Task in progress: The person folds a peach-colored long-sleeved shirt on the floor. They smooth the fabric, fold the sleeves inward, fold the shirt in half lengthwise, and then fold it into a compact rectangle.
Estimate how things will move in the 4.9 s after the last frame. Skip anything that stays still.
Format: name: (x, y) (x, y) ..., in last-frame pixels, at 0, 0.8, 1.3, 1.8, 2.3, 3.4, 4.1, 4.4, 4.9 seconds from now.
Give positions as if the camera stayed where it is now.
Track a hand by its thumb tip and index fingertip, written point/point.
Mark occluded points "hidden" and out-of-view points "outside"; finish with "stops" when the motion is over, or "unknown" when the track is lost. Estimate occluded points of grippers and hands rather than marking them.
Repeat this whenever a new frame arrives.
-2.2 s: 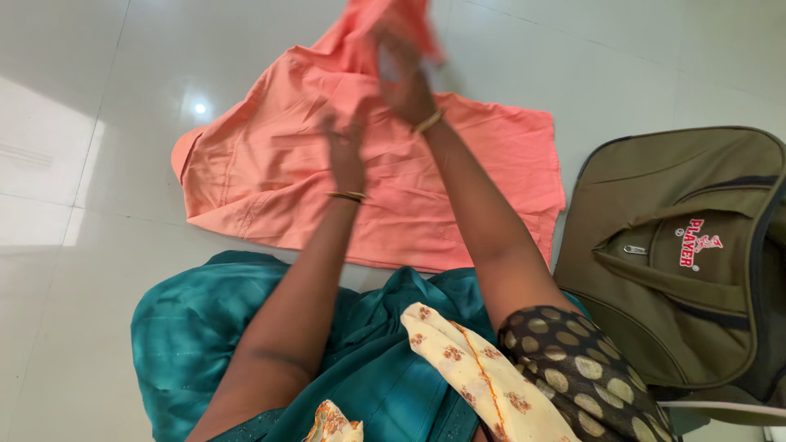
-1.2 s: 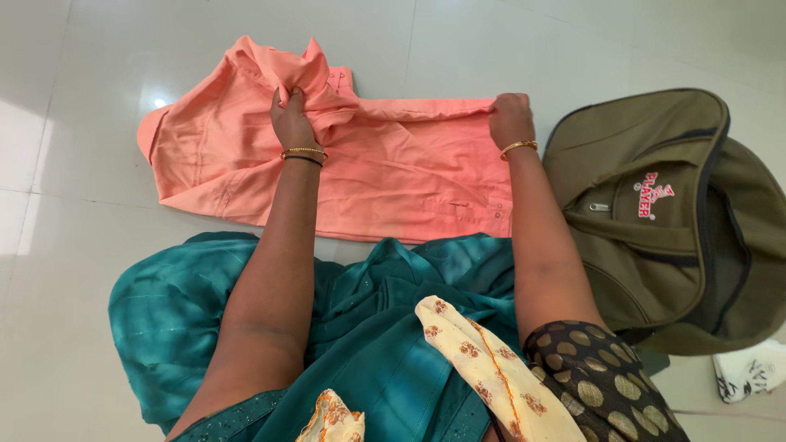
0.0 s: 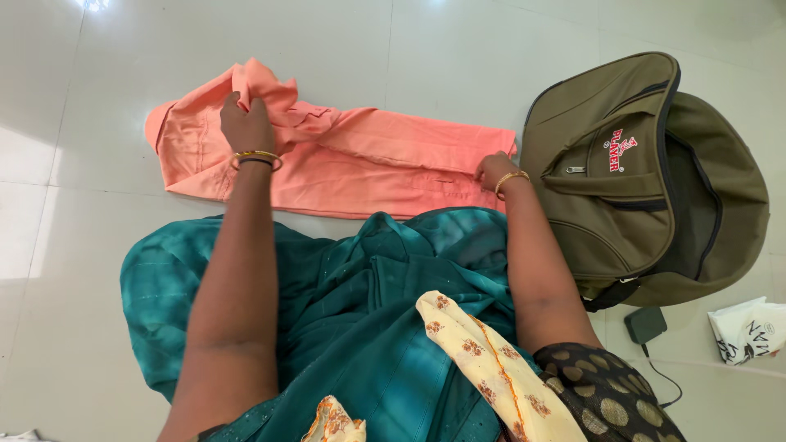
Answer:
left hand: (256, 102)/(251, 106) (282, 116)/(277, 112) (262, 117)/(243, 104) (227, 93)/(202, 96) (154, 66)/(172, 85) (251, 80)/(244, 84) (176, 62)/(181, 78) (132, 56)/(147, 69) (177, 135)/(158, 135)
right hand: (486, 185)/(478, 180) (420, 175)/(422, 147) (415, 177)/(415, 148) (410, 181)/(410, 144) (408, 184)/(411, 142) (433, 139)/(427, 135) (464, 115)/(464, 115) (471, 110)/(472, 111) (465, 167)/(458, 164)

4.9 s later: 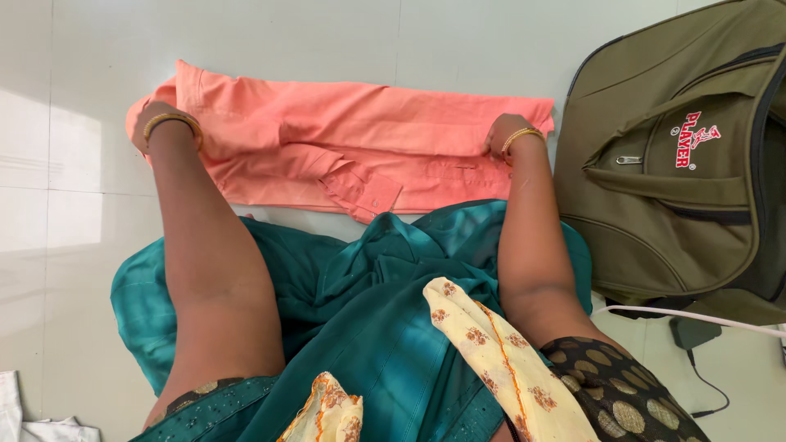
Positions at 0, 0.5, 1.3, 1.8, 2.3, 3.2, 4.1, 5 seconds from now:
peach long-sleeved shirt: (340, 145) (339, 140) (328, 139) (329, 139) (311, 136) (323, 138) (317, 130) (322, 125)
left hand: (191, 129)/(172, 129) (191, 66)/(179, 84) (141, 71)/(132, 67) (178, 58)/(176, 61) (138, 67)/(83, 36) (380, 124)/(363, 80) (379, 119)/(364, 75) (372, 105)/(357, 63)
right hand: (501, 153)/(492, 150) (477, 140)/(499, 105) (476, 138)/(509, 88) (476, 139)/(511, 86) (478, 141)/(510, 88) (493, 102)/(523, 63) (472, 92)/(505, 69) (357, 111)/(370, 76)

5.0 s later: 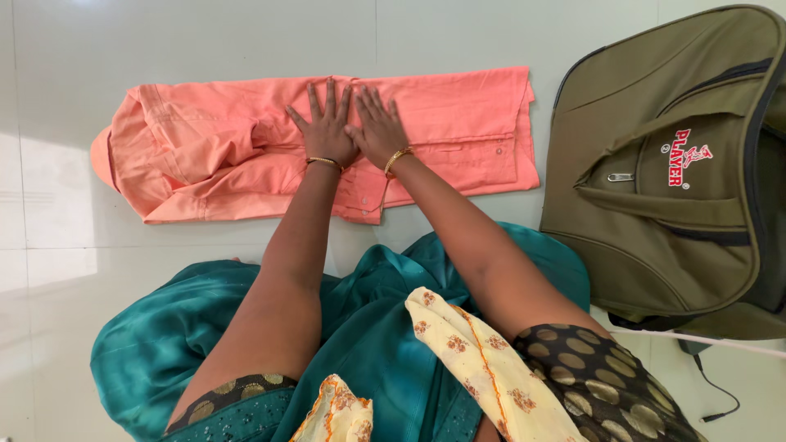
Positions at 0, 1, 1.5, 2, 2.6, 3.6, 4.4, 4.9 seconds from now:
left hand: (363, 123)/(346, 82) (366, 127)/(346, 88) (294, 115)/(243, 98) (231, 92)/(167, 91) (127, 84)/(115, 79) (137, 75)/(136, 85) (131, 75)/(120, 76) (328, 83)/(326, 50)
right hand: (347, 130)/(359, 94) (394, 117)/(414, 78) (396, 116)/(421, 77) (397, 117)/(420, 77) (399, 119)/(420, 80) stops

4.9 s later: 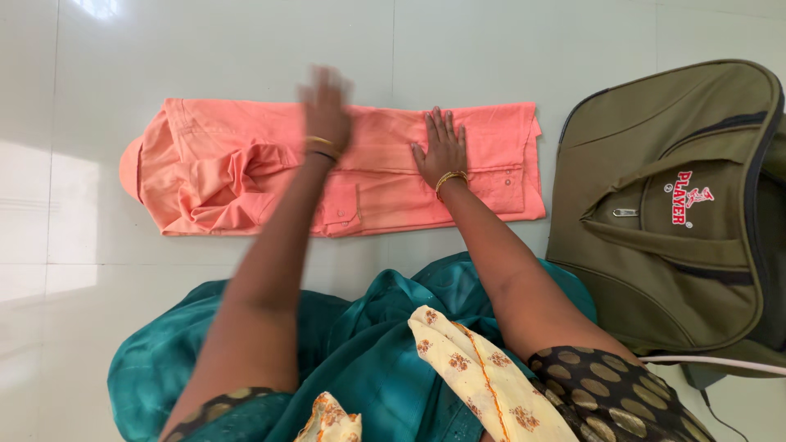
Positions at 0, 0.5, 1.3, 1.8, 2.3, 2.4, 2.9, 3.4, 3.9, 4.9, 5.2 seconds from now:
peach long-sleeved shirt: (334, 167) (334, 163) (357, 164) (358, 158) (365, 189) (367, 190) (355, 185) (354, 188) (350, 182) (338, 187) (336, 182)
left hand: (345, 109)/(345, 79) (322, 147)/(297, 121) (350, 210)/(343, 186) (342, 198)/(346, 180) (306, 181)/(303, 155) (295, 188)/(289, 166) (309, 198)/(313, 181) (308, 202)/(312, 191) (309, 210)/(316, 184) (223, 140)/(207, 109) (251, 135)/(251, 120)
right hand: (413, 145)/(430, 111) (411, 141)/(434, 108) (463, 160)/(476, 137) (354, 198)/(377, 185) (458, 188)/(456, 173) (484, 221)/(470, 214) (488, 213)/(468, 218) (489, 197)/(491, 185) (496, 214)/(478, 207) (534, 160)/(526, 146) (533, 156)/(526, 145)

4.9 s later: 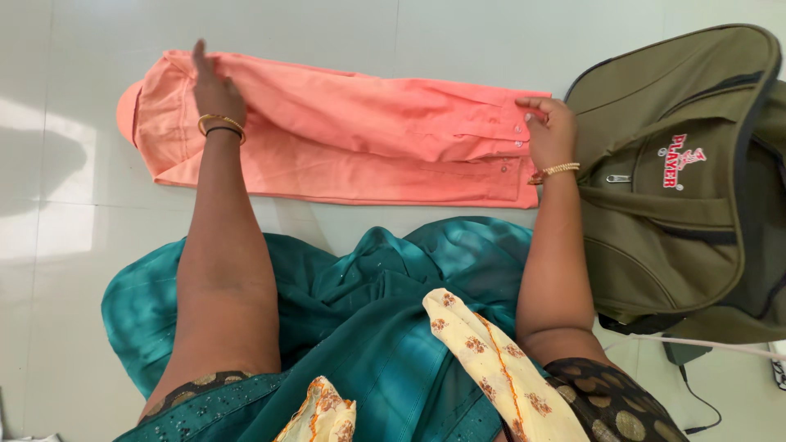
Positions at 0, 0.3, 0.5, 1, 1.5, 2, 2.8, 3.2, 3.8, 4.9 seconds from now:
peach long-sleeved shirt: (334, 135) (334, 133) (331, 132) (328, 130) (333, 133) (335, 132) (331, 130) (328, 129) (319, 126) (312, 122)
left hand: (223, 83)/(208, 49) (251, 81)/(251, 64) (260, 90)/(242, 66) (262, 97)/(236, 71) (339, 104)/(327, 70) (374, 153)/(372, 113) (307, 106)/(282, 72) (287, 94)/(240, 68) (245, 69)/(182, 47) (220, 51)/(151, 32)
right hand: (529, 116)/(522, 101) (531, 118)/(524, 107) (529, 125)/(526, 111) (530, 124)/(530, 107) (484, 104)/(493, 80) (467, 118)/(479, 88) (468, 115)/(478, 88) (469, 113)/(477, 86) (470, 110)/(479, 82) (472, 104)/(480, 73)

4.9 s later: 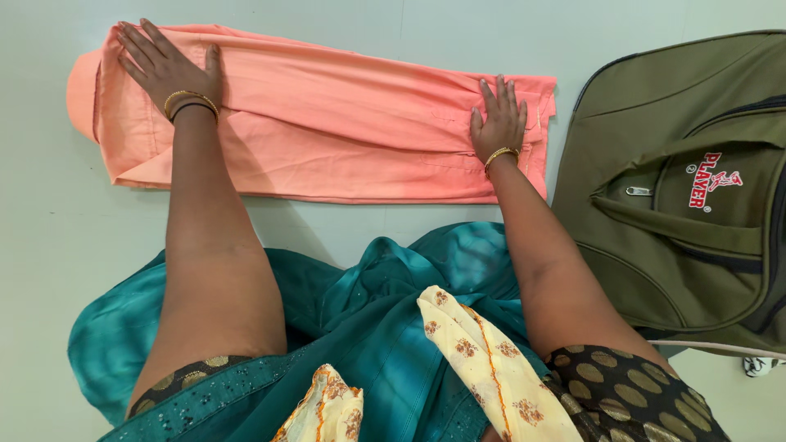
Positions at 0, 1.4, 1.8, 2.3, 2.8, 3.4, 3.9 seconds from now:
peach long-sleeved shirt: (312, 124) (313, 123) (314, 124) (316, 122) (325, 128) stops
left hand: (215, 46)/(137, 21) (216, 46)/(141, 19) (215, 49)/(146, 25) (379, 95)/(374, 55) (315, 113)/(301, 81) stops
right hand: (476, 110)/(484, 80) (474, 113)/(483, 83) (474, 113)/(482, 84) (470, 113)/(480, 84) (467, 112)/(476, 83) (384, 127)/(393, 91) (462, 114)/(482, 84)

